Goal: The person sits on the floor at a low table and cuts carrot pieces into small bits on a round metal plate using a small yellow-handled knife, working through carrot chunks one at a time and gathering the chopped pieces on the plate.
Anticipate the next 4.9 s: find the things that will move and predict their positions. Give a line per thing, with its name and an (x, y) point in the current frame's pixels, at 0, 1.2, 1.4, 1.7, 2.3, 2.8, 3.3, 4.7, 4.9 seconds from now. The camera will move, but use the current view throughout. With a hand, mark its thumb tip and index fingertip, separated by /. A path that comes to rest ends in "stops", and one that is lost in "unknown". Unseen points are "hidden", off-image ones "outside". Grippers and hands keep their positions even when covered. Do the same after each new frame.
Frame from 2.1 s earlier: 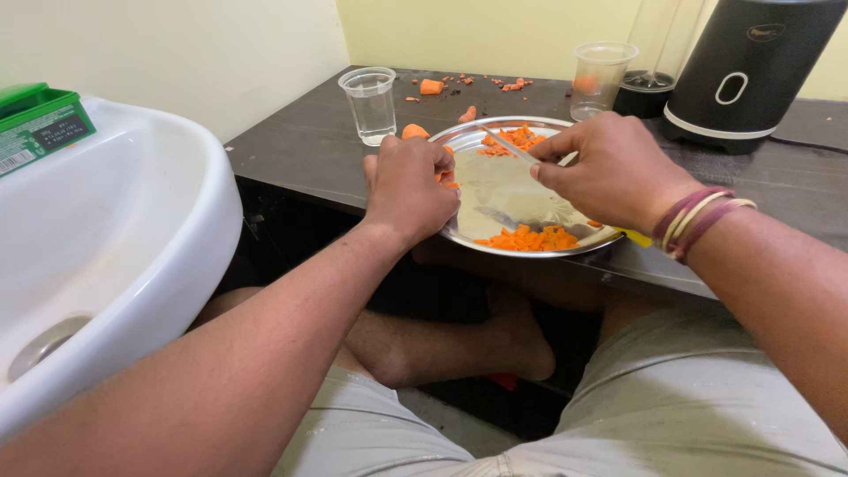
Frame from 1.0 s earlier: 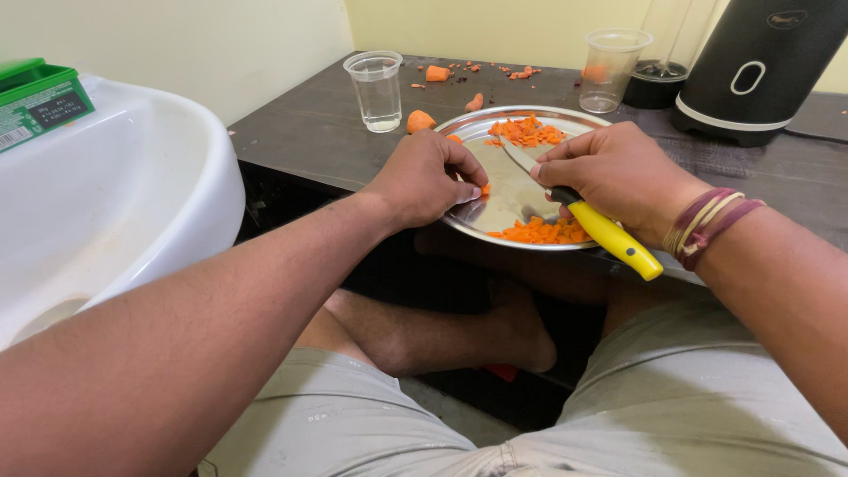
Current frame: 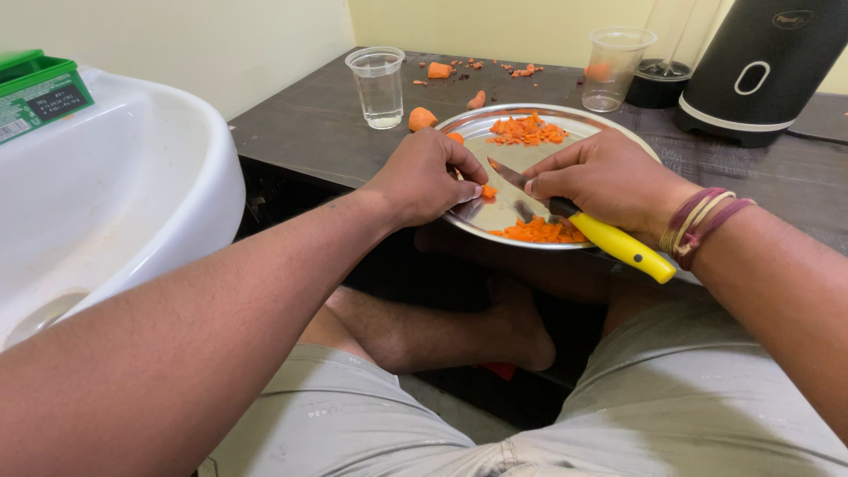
small yellow-handled knife: (564, 208) (565, 217) stops
right hand: (536, 190)/(526, 187) (532, 200)/(524, 198) (532, 198)/(525, 195) (535, 198)/(525, 196) (533, 202)/(530, 205) (537, 200)/(532, 202) (531, 209)/(529, 211) (536, 207)/(535, 213) (533, 202)/(532, 204)

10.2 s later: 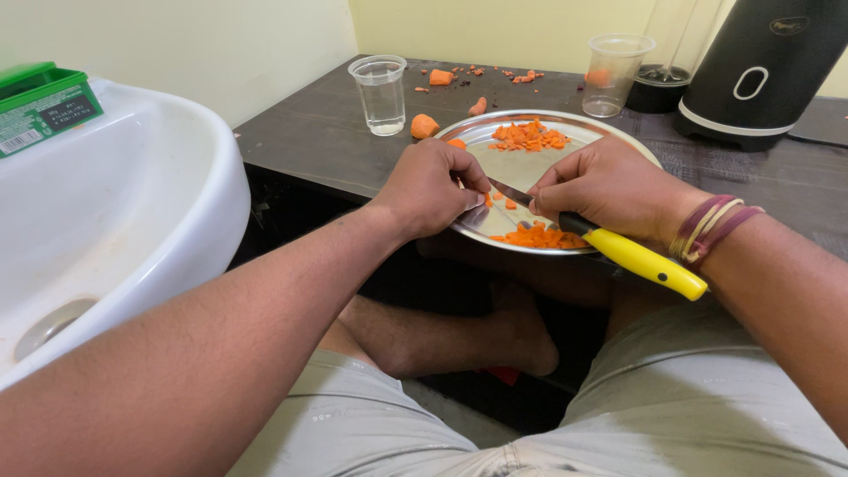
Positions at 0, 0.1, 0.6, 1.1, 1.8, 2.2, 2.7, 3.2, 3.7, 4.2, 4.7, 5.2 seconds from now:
small yellow-handled knife: (576, 224) (577, 224) (575, 224) (574, 232) (579, 230) (582, 213) (580, 190) (574, 186) (581, 189) (607, 177) (570, 174) (584, 194)
chopped carrot bits: (506, 203) (506, 203) (506, 203) (506, 203) (506, 203) (506, 203) (506, 203) (506, 203) (510, 206) (524, 220) hidden hidden
left hand: (476, 199)/(481, 193) (476, 198)/(481, 193) (474, 200)/(477, 197) (474, 199)/(476, 199) (477, 200)/(482, 186) (473, 202)/(479, 174) (470, 201)/(468, 183) (471, 197)/(469, 167) (475, 204)/(466, 178) (455, 183)/(462, 167) (441, 187)/(459, 156) (448, 188)/(464, 159)
right hand: (538, 207)/(534, 212) (536, 206)/(532, 211) (537, 206)/(532, 212) (532, 215)/(526, 218) (538, 215)/(536, 220) (551, 194)/(547, 203) (547, 162)/(537, 166) (567, 192)/(543, 178) (564, 202)/(530, 196) (583, 195)/(554, 173) (555, 182)/(543, 175) (569, 205)/(555, 199)

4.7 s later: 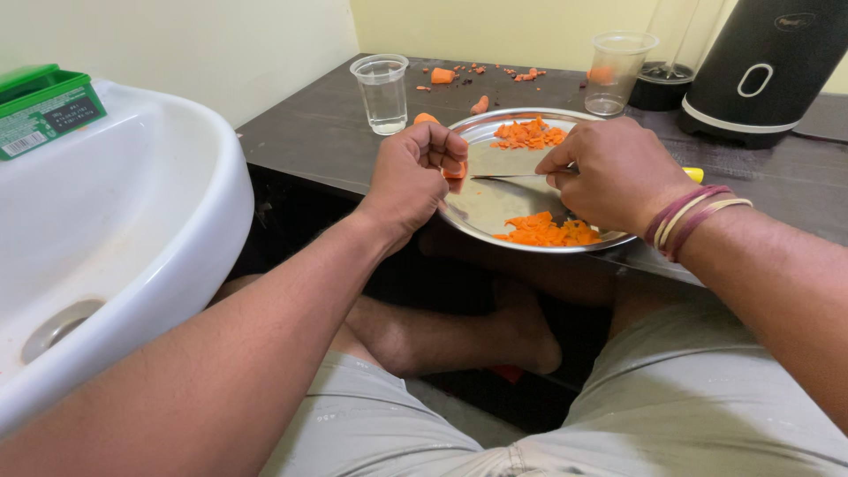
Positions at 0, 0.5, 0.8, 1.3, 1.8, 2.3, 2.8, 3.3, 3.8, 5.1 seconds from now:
small yellow-handled knife: (572, 172) (586, 193) (606, 185) (588, 177) (600, 174) (618, 159) (594, 179) (581, 186) (579, 190) (574, 200)
thick carrot chunk: (454, 170) (454, 170) hidden hidden hidden hidden (450, 170) (455, 172) (481, 167) (492, 175)
left hand: (442, 186)/(461, 156) (450, 188)/(465, 159) (458, 178)/(472, 160) (510, 203)/(505, 197) (501, 209)/(497, 206) (531, 228)/(525, 196) (461, 185)/(447, 143) (456, 188)/(457, 164) (482, 175)/(479, 156) (494, 188)/(485, 172)
right hand: (557, 180)/(545, 174) (571, 204)/(557, 198) (581, 199)/(567, 190) (557, 190)/(549, 179) (578, 189)/(563, 181) (602, 159)/(599, 151) (569, 148)/(566, 160) (555, 158)/(556, 167) (552, 161)/(551, 172) (544, 180)/(527, 173)

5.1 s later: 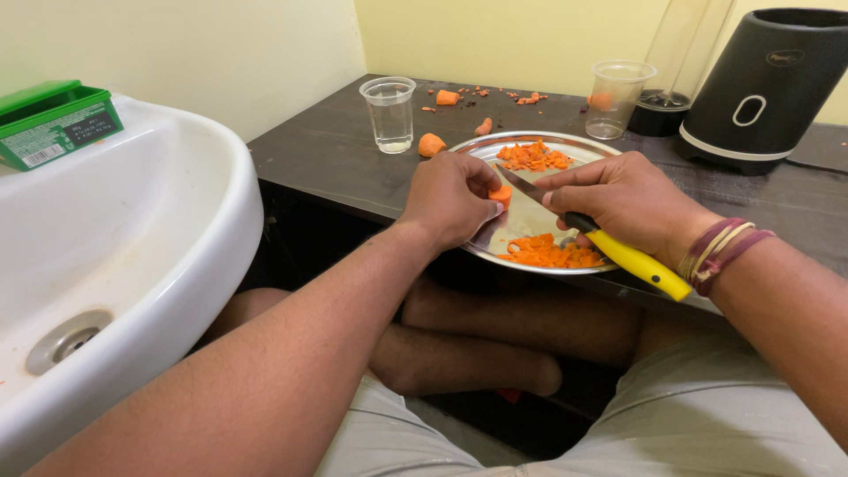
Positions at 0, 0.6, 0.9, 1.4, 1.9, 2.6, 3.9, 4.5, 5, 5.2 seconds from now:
small yellow-handled knife: (579, 223) (570, 226) (567, 231) (568, 231) (575, 245) (573, 248) (563, 235) (564, 245) (571, 250) (578, 249)
thick carrot chunk: (500, 196) (501, 196) (502, 197) (503, 197) (506, 198) (507, 198) (507, 196) (505, 197) (517, 205) (517, 205)
left hand: (500, 208)/(492, 192) (500, 206)/(493, 192) (501, 207)/(494, 193) (502, 207)/(494, 195) (503, 207)/(493, 195) (503, 206)/(496, 196) (501, 207)/(494, 203) (501, 207)/(495, 189) (494, 204)/(489, 189) (484, 202)/(479, 189)
right hand: (550, 202)/(533, 194) (532, 200)/(523, 193) (530, 204)/(520, 195) (531, 205)/(523, 194) (531, 209)/(518, 198) (535, 208)/(521, 205) (527, 204)/(523, 213) (525, 215)/(534, 227) (532, 223)/(542, 234) (536, 221)/(546, 231)

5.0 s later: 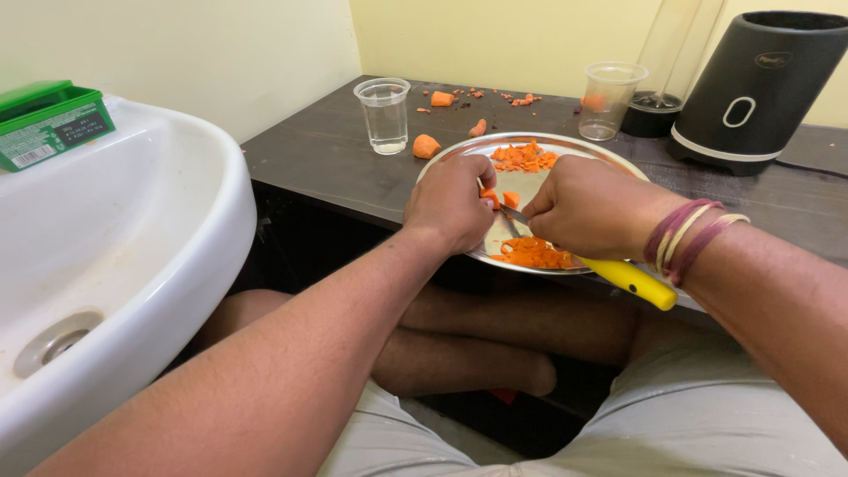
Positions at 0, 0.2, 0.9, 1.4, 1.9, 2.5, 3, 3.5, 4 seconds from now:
small yellow-handled knife: (567, 250) (574, 249) (596, 249) (600, 213) (580, 211) (577, 211) (580, 214) (578, 218) (581, 222)
thick carrot chunk: (510, 200) (510, 200) (510, 200) (510, 200) (510, 215) (492, 203) (502, 220) stops
left hand: (491, 205)/(485, 189) (480, 202)/(475, 190) (457, 193)/(456, 181) (464, 189)/(468, 176) (507, 215)/(498, 212) (496, 217)/(491, 198) (509, 229)/(503, 217) (500, 228)/(492, 211) (502, 226)/(490, 208)
right hand: (528, 224)/(538, 234) (532, 222)/(542, 231) (548, 238)/(534, 219) (555, 188)/(550, 192) (547, 183)/(541, 196) (550, 184)/(540, 201) (561, 192)/(547, 208) (552, 198)/(553, 222) (552, 201)/(543, 211)

